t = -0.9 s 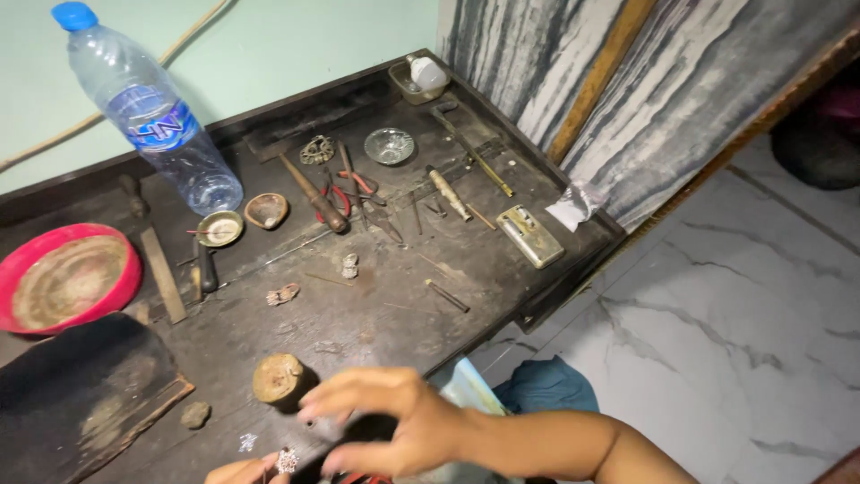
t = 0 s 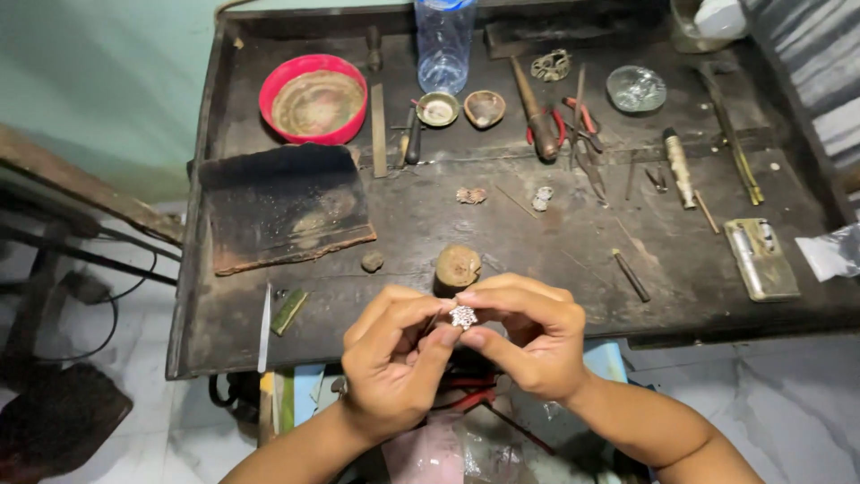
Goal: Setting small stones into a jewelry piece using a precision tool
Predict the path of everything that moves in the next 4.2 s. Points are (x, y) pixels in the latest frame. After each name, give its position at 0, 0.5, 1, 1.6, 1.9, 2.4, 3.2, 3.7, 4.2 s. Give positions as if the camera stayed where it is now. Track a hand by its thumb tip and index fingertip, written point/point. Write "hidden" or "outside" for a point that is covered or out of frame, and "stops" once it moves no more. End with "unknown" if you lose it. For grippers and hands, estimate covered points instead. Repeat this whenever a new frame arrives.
silver cluster jewelry piece: (462, 317) (487, 297) (482, 286) (486, 284) (484, 283) (486, 282) (484, 282) (479, 282) (470, 286)
thin metal stone-setting tool: (429, 325) (322, 293) hidden hidden hidden hidden hidden (351, 304) (361, 307)
left hand: (451, 325)/(450, 305) (321, 292)/(329, 273) (352, 266)/(364, 253) (341, 286)/(361, 262) (376, 314)/(392, 305) (381, 310)/(394, 306) (383, 309)/(391, 310) (371, 299)/(385, 284) (392, 294)/(407, 279)
right hand: (467, 329)/(466, 301) (487, 313)/(486, 288) (482, 303)/(484, 276) (485, 296)/(490, 270) (488, 294)/(491, 268) (487, 295)/(490, 269) (485, 294)/(490, 270) (478, 297)/(484, 271) (471, 299)/(473, 277)

